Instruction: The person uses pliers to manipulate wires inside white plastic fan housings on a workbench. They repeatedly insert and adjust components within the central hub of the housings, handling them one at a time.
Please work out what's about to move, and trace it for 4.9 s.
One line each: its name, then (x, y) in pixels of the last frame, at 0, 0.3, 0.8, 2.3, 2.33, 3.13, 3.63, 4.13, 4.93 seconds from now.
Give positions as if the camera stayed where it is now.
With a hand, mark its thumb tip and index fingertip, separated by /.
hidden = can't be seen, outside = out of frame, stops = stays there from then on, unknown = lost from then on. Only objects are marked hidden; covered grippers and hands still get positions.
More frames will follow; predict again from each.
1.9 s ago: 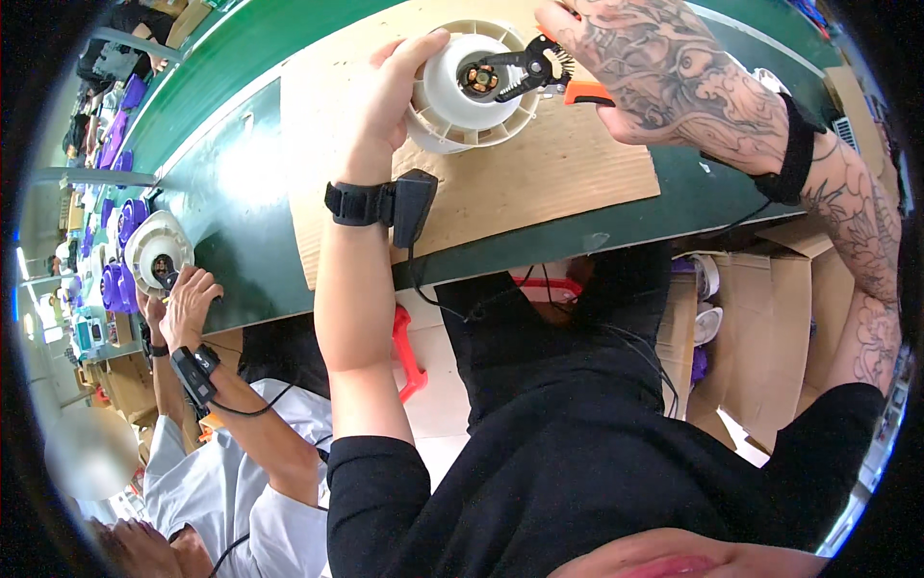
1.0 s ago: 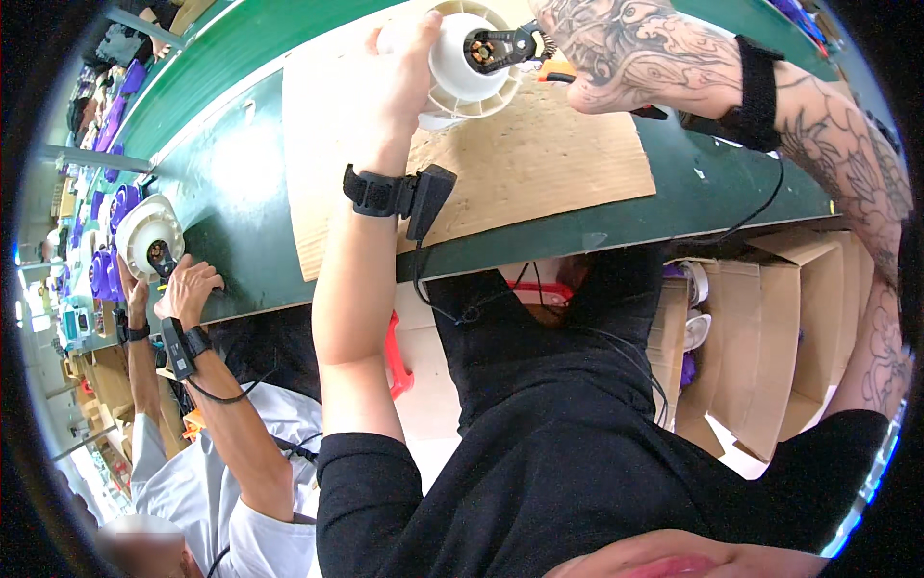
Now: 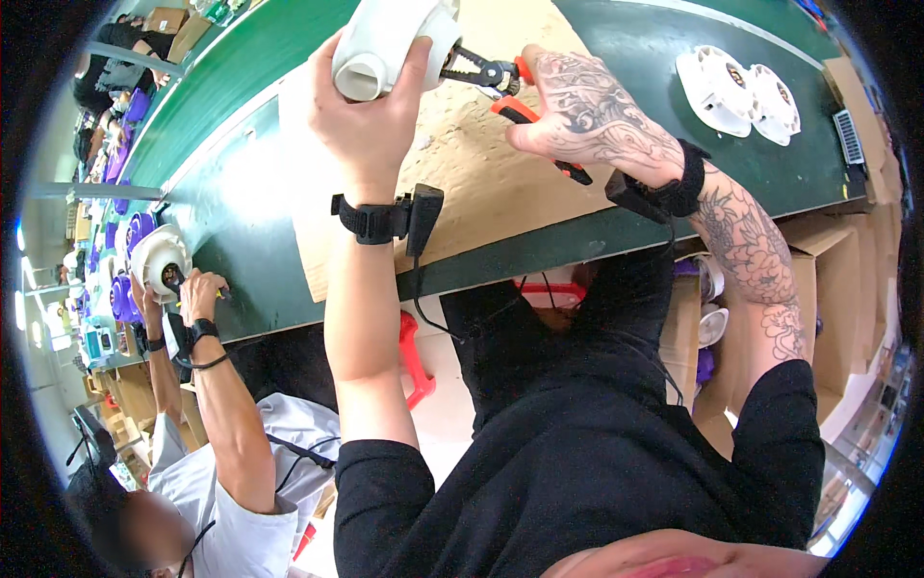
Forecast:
white plastic fan housing: (399, 43) (410, 45) (417, 52) (416, 33) (412, 35) (399, 30) outside outside outside
orange-handled pliers: (508, 81) (524, 102) (526, 112) (523, 88) (518, 92) (511, 82) (526, 63) (509, 80) (525, 72)
copper-wound motor stator: (456, 68) (465, 62) (469, 68) hidden hidden (452, 54) (493, 20) (489, 26) (497, 20)
left hand: (431, 46)/(352, 29) (424, 56)/(350, 36) (425, 55)/(356, 24) (429, 41)/(377, 34) (426, 44)/(381, 38) (409, 52)/(327, 20) outside (452, 10)/outside outside
right hand: (523, 124)/(535, 84) (543, 138)/(537, 158) (564, 133)/(521, 157) (518, 145)/(526, 120) (519, 144)/(524, 123) (548, 121)/(541, 134) (537, 106)/(549, 75) (516, 129)/(510, 120) (536, 130)/(539, 93)

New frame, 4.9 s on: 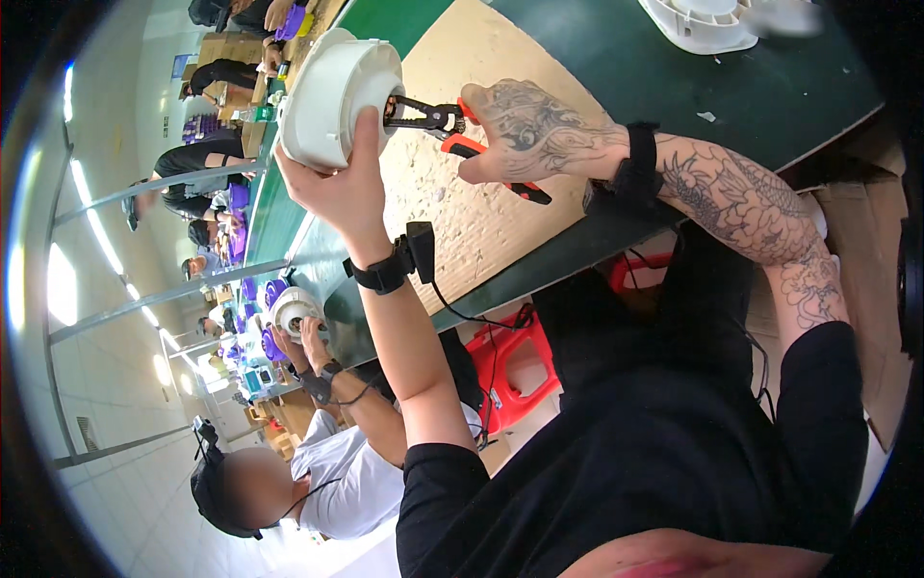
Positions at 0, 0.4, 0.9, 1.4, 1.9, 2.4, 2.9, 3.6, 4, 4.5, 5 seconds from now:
white plastic fan housing: (341, 98) (342, 102) (350, 97) (356, 104) (353, 104) (357, 97) (361, 101) (369, 102) (370, 100) (362, 107) (367, 110)
orange-handled pliers: (452, 123) (445, 136) (458, 130) (458, 140) (446, 139) (450, 130) (449, 133) (456, 131) (460, 130) (452, 148) (460, 148)
copper-wound motor stator: (391, 111) (383, 119) (399, 116) (399, 124) (391, 120) (393, 114) (396, 115) (399, 114) (402, 113) (399, 121) (407, 126)
left hand: (367, 109)/(307, 112) (335, 137)/(299, 141) (370, 101)/(306, 114) (357, 121)/(279, 147) (342, 135)/(298, 138) (343, 124)/(327, 125) (343, 119)/(318, 130) (347, 104)/(338, 123) (352, 104)/(336, 126) (344, 118)/(327, 138) (359, 104)/(331, 133)
right hand: (475, 173)/(486, 123) (467, 172)/(474, 185) (473, 180)/(493, 143) (473, 190)/(491, 158) (463, 181)/(483, 182) (467, 139)/(490, 164) (457, 158)/(473, 179) (470, 183)/(488, 162) (468, 185)/(491, 162) (468, 186)/(494, 180) (467, 195)/(494, 182)

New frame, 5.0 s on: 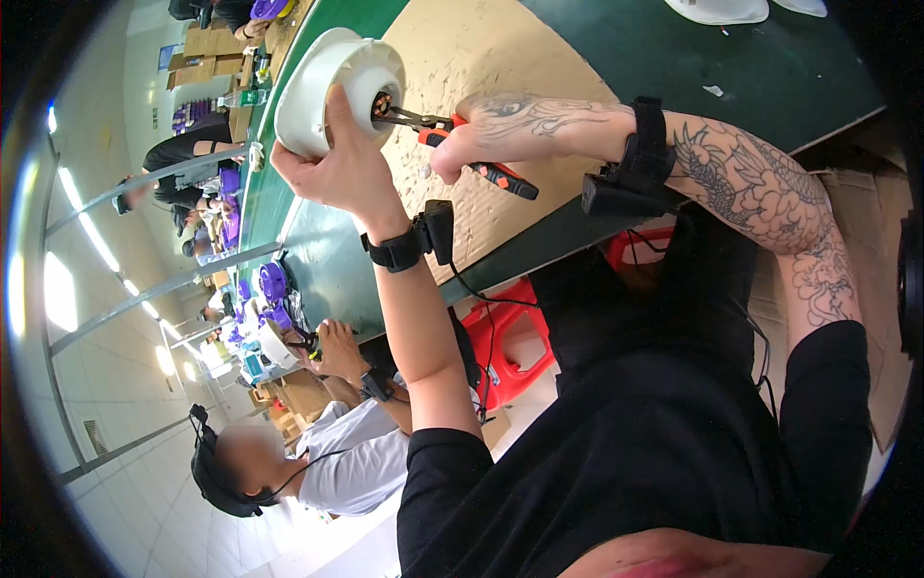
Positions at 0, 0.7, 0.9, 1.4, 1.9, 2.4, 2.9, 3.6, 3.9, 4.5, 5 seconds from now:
white plastic fan housing: (341, 92) (371, 73) (374, 69) (333, 103) (303, 133) (299, 166) (265, 238) (338, 216) (374, 167) (383, 146) (330, 180)
orange-handled pliers: (439, 129) (439, 120) (441, 118) (425, 129) (439, 119) (425, 125) (429, 128) (481, 127) (524, 78) (546, 69) (566, 12)
copper-wound motor stator: (381, 107) (383, 103) (390, 101) (369, 115) (379, 104) (383, 115) (382, 118) (436, 118) (458, 85) (473, 75) (487, 10)
left hand: (331, 88)/(305, 119) (329, 90)/(314, 109) (337, 89)/(315, 111) (311, 105)/(297, 130) (344, 102)/(262, 113) (330, 114)/(299, 133) (353, 67)/(302, 88) (413, 60)/(375, 75) (418, 38)/(385, 53) (436, 33)/(399, 31) (362, 76)/(390, 69)
right hand: (447, 179)/(478, 162) (434, 172)/(480, 160) (441, 170)/(488, 157) (432, 143)/(449, 169) (452, 174)/(484, 149) (436, 157)/(470, 163) (438, 147)/(464, 165) (498, 157)/(536, 152) (542, 119)/(564, 70) (575, 109)/(589, 61) (587, 61)/(611, 31)

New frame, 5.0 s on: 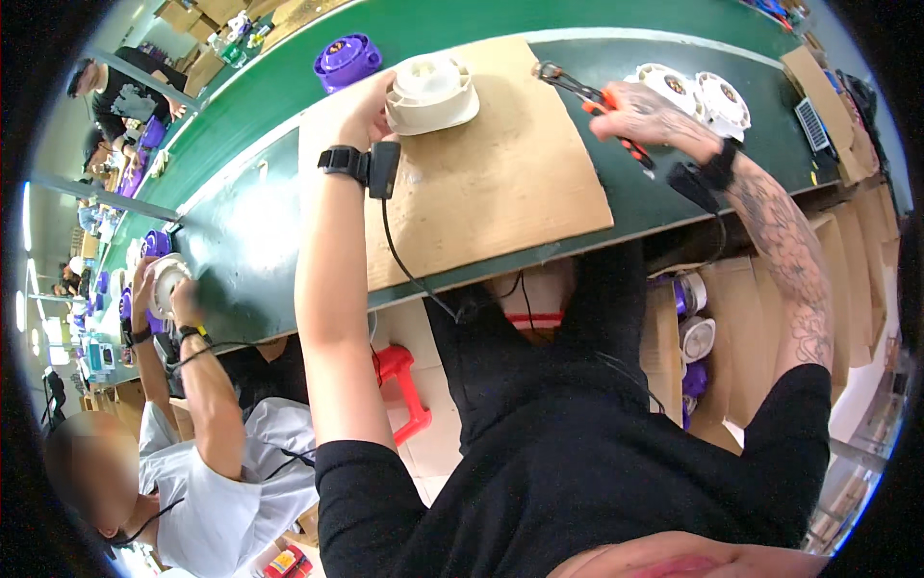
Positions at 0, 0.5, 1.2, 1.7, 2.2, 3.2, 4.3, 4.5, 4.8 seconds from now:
white plastic fan housing: (430, 95) (408, 60) (474, 11) outside (303, 43) stops
orange-handled pliers: (598, 100) (479, 24) (559, 61) (554, 62) (549, 60) (569, 60) (539, 80) (533, 78) (527, 79)
purple plastic fan housing: (348, 62) (348, 62) (348, 62) (348, 62) (302, 72) (490, 58) (456, 95) stops
copper-wound motor stator: (547, 72) (454, 19) hidden hidden hidden hidden hidden hidden hidden
copper-wound motor stator: (335, 48) (335, 48) (335, 48) (335, 48) (287, 69) (484, 54) (485, 89) stops
left hand: (395, 68)/(413, 78) (382, 55)/(382, 66) (473, 38)/(443, 36) (423, 3)/(403, 5) (312, 98)/(257, 102) (474, 117)/(432, 46) (456, 93)/(440, 71) (461, 91)/(445, 67) (469, 90)/(444, 64)
right hand: (600, 134)/(614, 124) (475, 34)/(493, 40) (576, 69)/(552, 86) (574, 75)/(551, 91) (576, 65)/(545, 90) (581, 70)/(554, 78) (566, 100)/(548, 53) (569, 104)/(550, 56) (576, 109)/(555, 59)

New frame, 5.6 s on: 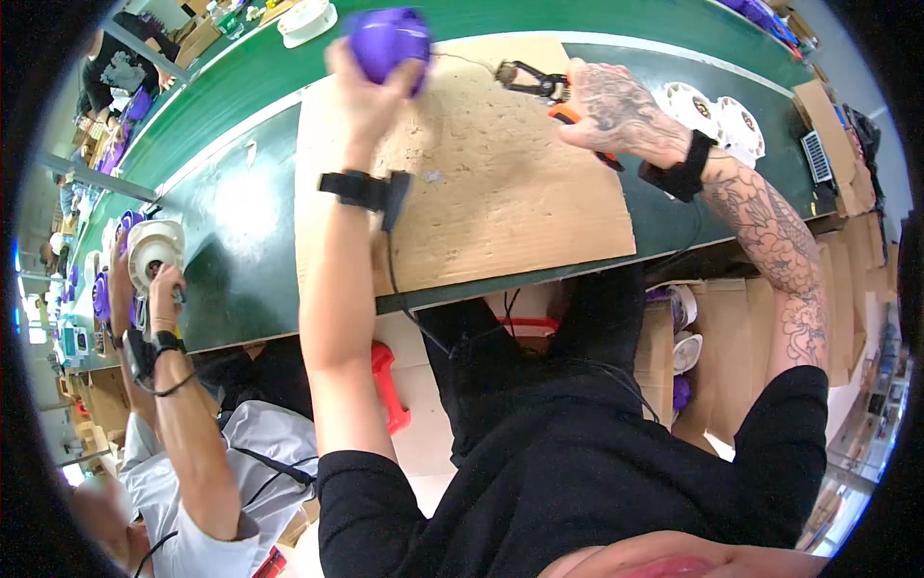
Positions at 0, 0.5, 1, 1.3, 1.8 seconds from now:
orange-handled pliers: (563, 91) (526, 67) (564, 63) (592, 56) (587, 56)
purple plastic fan housing: (387, 48) (434, 77) (496, 63) (585, 56) (605, 0)
copper-wound motor stator: (507, 72) (477, 51) (480, 68) (480, 68) hidden
left hand: (408, 64)/(348, 42) (397, 74)/(393, 70) (463, 142)/(442, 66) (490, 133)/(487, 58) (492, 41)/(473, 2)
right hand: (565, 132)/(578, 107) (525, 97)/(536, 91) (575, 75)/(565, 88) (595, 65)/(579, 79) (594, 65)/(575, 81)

